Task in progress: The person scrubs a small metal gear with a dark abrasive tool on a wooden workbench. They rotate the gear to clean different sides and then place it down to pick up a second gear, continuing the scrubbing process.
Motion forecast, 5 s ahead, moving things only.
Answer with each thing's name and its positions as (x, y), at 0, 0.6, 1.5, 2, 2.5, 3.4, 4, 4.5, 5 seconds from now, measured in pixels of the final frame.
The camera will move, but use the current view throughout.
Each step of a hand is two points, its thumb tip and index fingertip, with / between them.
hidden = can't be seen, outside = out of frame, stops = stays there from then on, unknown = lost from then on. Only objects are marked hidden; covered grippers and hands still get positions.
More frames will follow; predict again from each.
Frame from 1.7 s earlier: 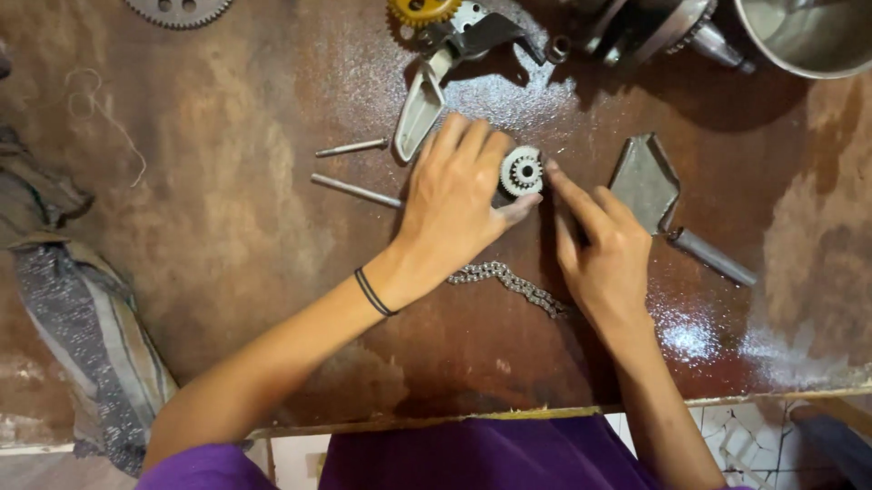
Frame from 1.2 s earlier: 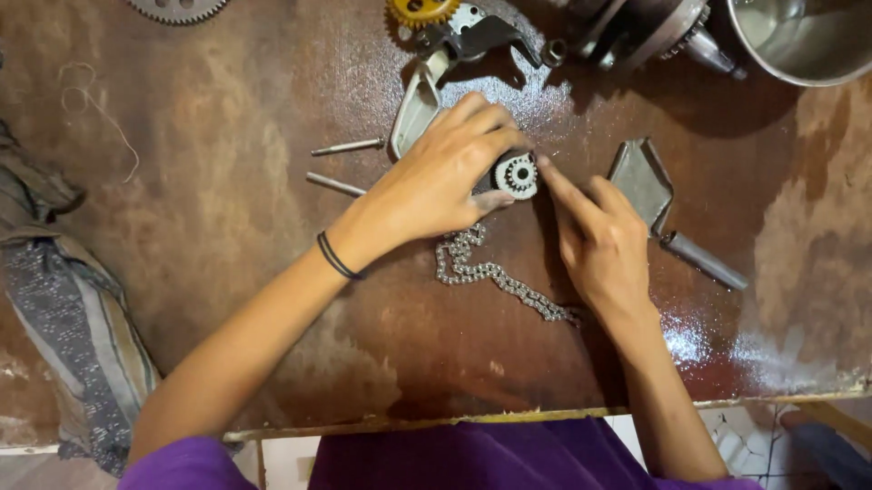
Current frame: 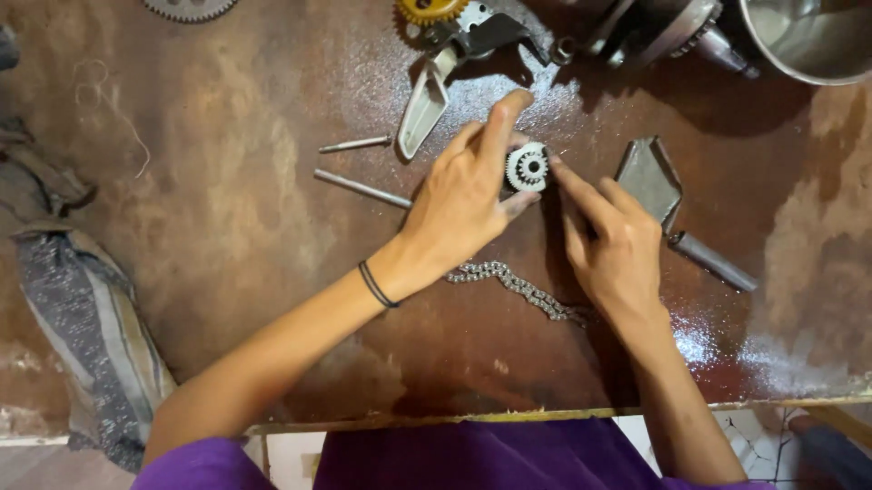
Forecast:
small silver metal gear: (527, 167) (529, 173) (524, 175) (520, 177) (520, 177) (518, 185) (531, 194) (532, 168) (546, 174)
dark abrasive strip: (556, 176) (560, 183) (553, 180) (546, 198) (547, 182) (545, 205) (552, 204) (560, 206) hidden
left hand: (531, 192)/(519, 90) (524, 207)/(541, 86) (516, 192)/(510, 105) (524, 194)/(512, 101) (525, 203)/(514, 107) (512, 201)/(522, 121) (501, 206)/(550, 125) (537, 194)/(529, 135) (547, 197)/(561, 133)
right hand: (567, 205)/(559, 159) (586, 218)/(559, 170) (574, 211)/(551, 162) (556, 225)/(543, 182) (561, 216)/(551, 175) (565, 240)/(548, 189) (564, 229)/(555, 188) (560, 227)/(560, 177) (581, 213)/(573, 159)

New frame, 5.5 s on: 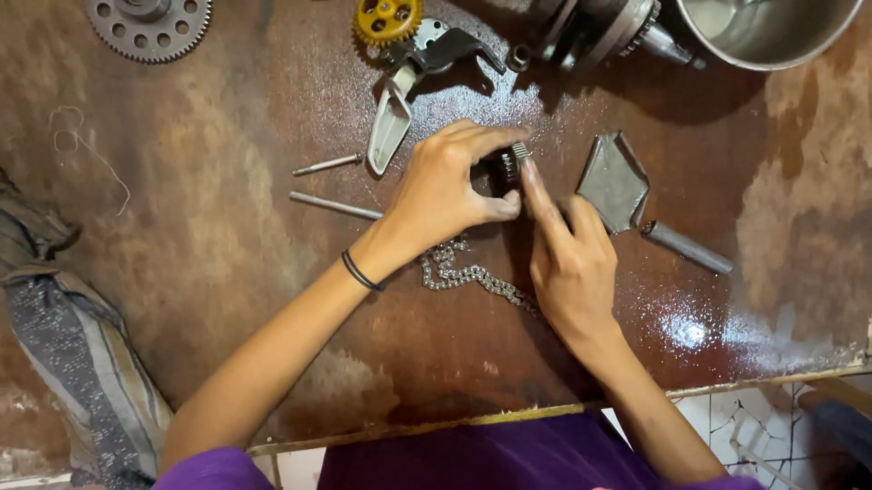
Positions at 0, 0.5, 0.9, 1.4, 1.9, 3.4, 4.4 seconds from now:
small silver metal gear: (510, 166) (503, 174) (499, 165) (501, 170) (504, 176) (483, 180) (481, 187)
dark abrasive strip: hidden hidden hidden hidden (528, 200) (501, 183) (510, 185)
left hand: (516, 199)/(520, 136) (512, 200)/(516, 141) (512, 197)/(517, 132) (510, 197)/(515, 135) (512, 203)/(508, 130) (481, 212)/(458, 116) (482, 218)/(460, 125)
right hand: (542, 218)/(530, 170) (543, 215)/(529, 157) (540, 205)/(528, 147) (542, 206)/(530, 154) (525, 215)/(527, 169) (513, 211)/(479, 174) (526, 214)/(487, 173)

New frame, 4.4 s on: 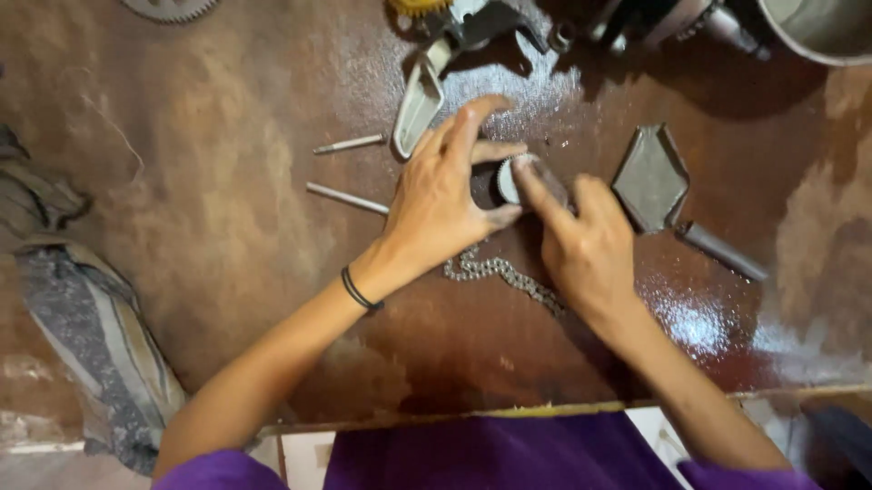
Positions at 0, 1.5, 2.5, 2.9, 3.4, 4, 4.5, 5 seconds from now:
dark abrasive strip: (546, 178) (523, 198) (526, 196) (521, 201) (525, 192) (547, 180) (545, 180) (529, 182)
left hand: (514, 212)/(499, 111) (518, 210)/(502, 117) (512, 207)/(504, 122) (514, 216)/(506, 118) (510, 216)/(510, 120) (518, 216)/(514, 115) (515, 213)/(515, 119) (513, 216)/(518, 121)
right hand: (561, 209)/(523, 164) (541, 222)/(525, 178) (549, 229)/(518, 190) (551, 237)/(514, 199) (551, 231)/(515, 194) (583, 220)/(555, 173) (572, 217)/(551, 173) (556, 219)/(534, 171)

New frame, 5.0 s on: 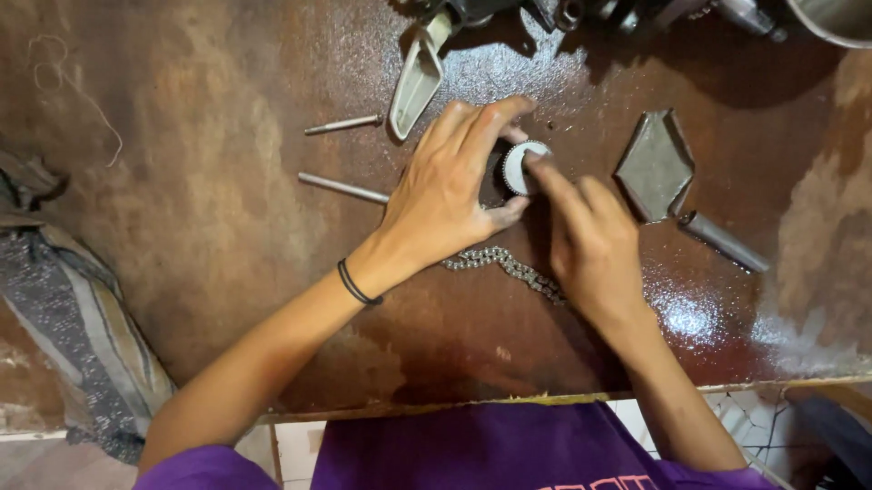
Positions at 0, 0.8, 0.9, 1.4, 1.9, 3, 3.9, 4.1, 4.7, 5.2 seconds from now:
dark abrasive strip: (533, 171) (541, 167) (545, 172) (518, 188) (523, 189) (546, 175) (530, 182) (553, 162) stops
left hand: (516, 206)/(524, 107) (516, 205)/(520, 106) (517, 206)/(521, 106) (516, 208)/(522, 109) (519, 204)/(531, 133) (502, 211)/(527, 133) (524, 200)/(496, 139) (532, 209)/(502, 141) (535, 201)/(525, 132) (536, 199)/(518, 138)
right hand: (559, 209)/(539, 160) (561, 223)/(536, 171) (563, 204)/(578, 137) (557, 231)/(528, 179) (565, 224)/(536, 178) (575, 213)/(560, 159) (554, 231)/(546, 171) (570, 203)/(572, 135) (557, 204)/(566, 139) (562, 203)/(571, 130)

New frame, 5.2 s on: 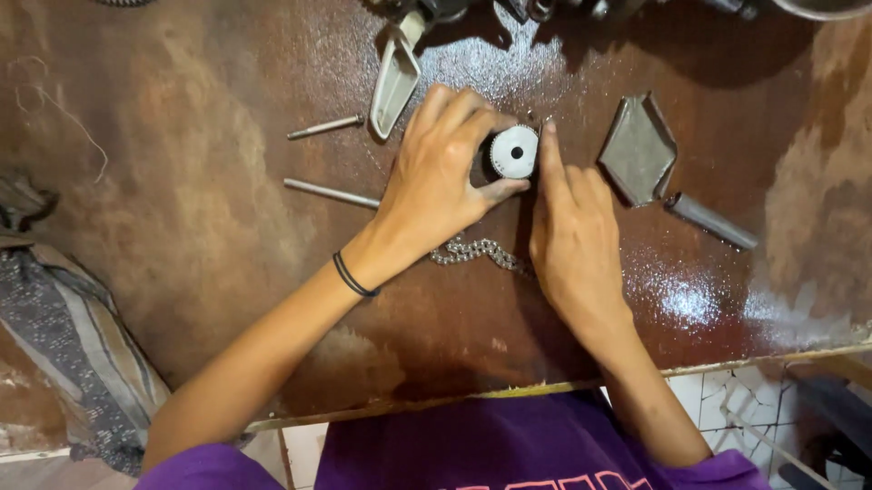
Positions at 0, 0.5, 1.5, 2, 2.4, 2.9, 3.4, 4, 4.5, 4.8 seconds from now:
dark abrasive strip: (538, 157) (537, 158) (539, 162) (538, 158) (539, 166) (535, 155) (537, 156) (533, 156) (510, 177) (507, 180)
left hand: (524, 194)/(503, 134) (525, 191)/(501, 132) (517, 193)/(510, 123) (526, 193)/(507, 130) (523, 189)/(496, 131) (504, 199)/(506, 125) (522, 186)/(489, 130) (520, 184)/(491, 129) (511, 180)/(489, 133) (511, 179)/(488, 137)
right hand: (550, 197)/(555, 124) (548, 198)/(556, 125) (554, 221)/(560, 138) (560, 214)/(562, 129) (557, 221)/(559, 143) (554, 202)/(551, 132) (560, 205)/(552, 133) (555, 208)/(551, 135) (539, 239)/(519, 163) (539, 235)/(518, 177)

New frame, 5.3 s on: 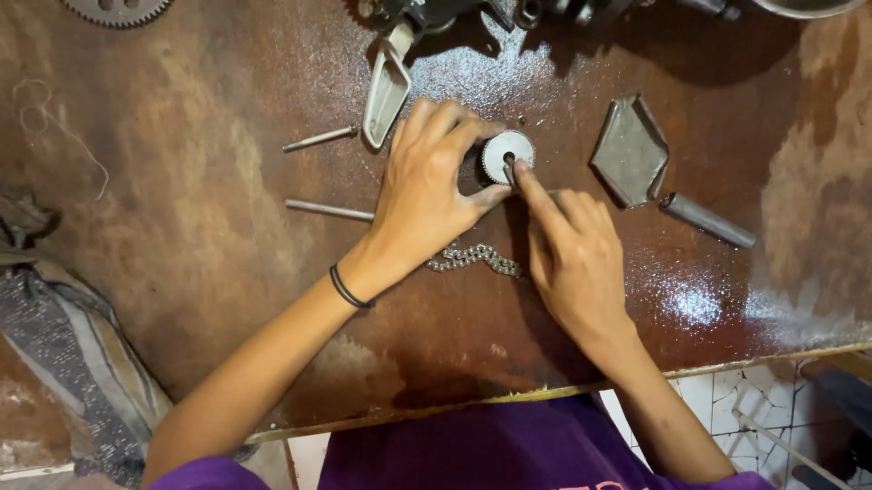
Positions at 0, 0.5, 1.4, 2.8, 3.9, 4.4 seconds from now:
small silver metal gear: (508, 158) (513, 156) (510, 155) (500, 172) (498, 166) (493, 168)
dark abrasive strip: (511, 174) (508, 188) (536, 149) (519, 166) (518, 172) (511, 166)
left hand: (509, 192)/(495, 132) (505, 187)/(496, 129) (514, 194)/(497, 133) (506, 210)/(488, 62) (500, 206)/(502, 67) (487, 211)/(507, 75)
right hand: (541, 220)/(526, 165) (544, 225)/(520, 180) (558, 184)/(543, 129) (543, 181)/(507, 154) (538, 179)/(491, 165) (523, 175)/(482, 160)

